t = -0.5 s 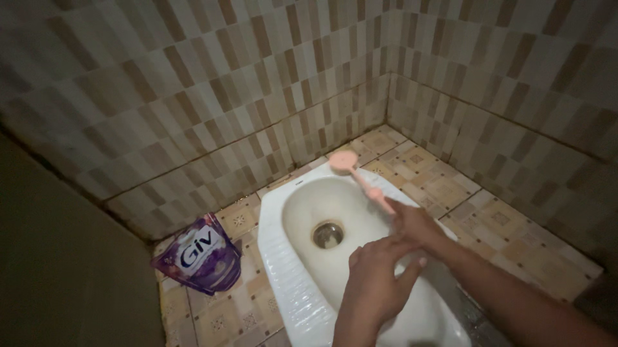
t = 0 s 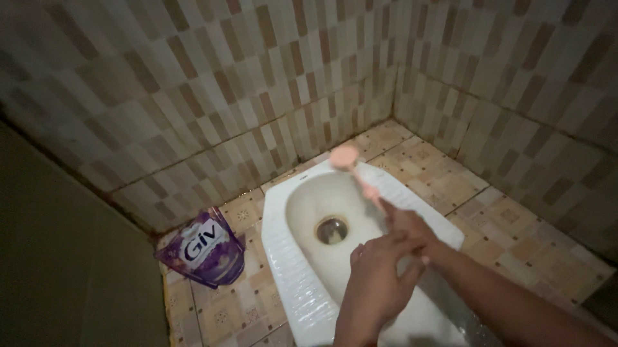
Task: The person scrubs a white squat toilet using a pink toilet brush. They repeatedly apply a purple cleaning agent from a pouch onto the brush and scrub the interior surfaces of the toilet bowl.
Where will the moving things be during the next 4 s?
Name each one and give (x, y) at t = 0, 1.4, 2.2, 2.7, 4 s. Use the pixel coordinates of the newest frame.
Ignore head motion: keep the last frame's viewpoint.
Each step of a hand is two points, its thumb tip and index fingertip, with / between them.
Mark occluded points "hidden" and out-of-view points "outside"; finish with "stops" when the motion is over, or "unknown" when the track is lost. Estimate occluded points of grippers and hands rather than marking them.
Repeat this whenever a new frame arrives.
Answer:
pink toilet brush: (362, 180) (363, 190) (369, 183) (364, 180) (303, 202)
left hand: (425, 263)/(422, 245) (435, 263)/(430, 246) (452, 267)/(448, 254) (460, 269)/(457, 256) (402, 269)/(400, 251)
right hand: (383, 215)/(379, 196) (401, 232)/(391, 205) (397, 223)/(386, 201) (389, 214)/(383, 198) (346, 234)/(334, 220)

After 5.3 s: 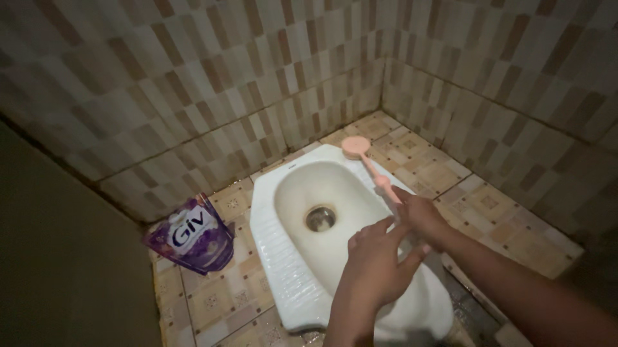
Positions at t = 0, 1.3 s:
pink toilet brush: (373, 170) (351, 168)
right hand: (393, 212)/(388, 187) (374, 196)/(368, 177)

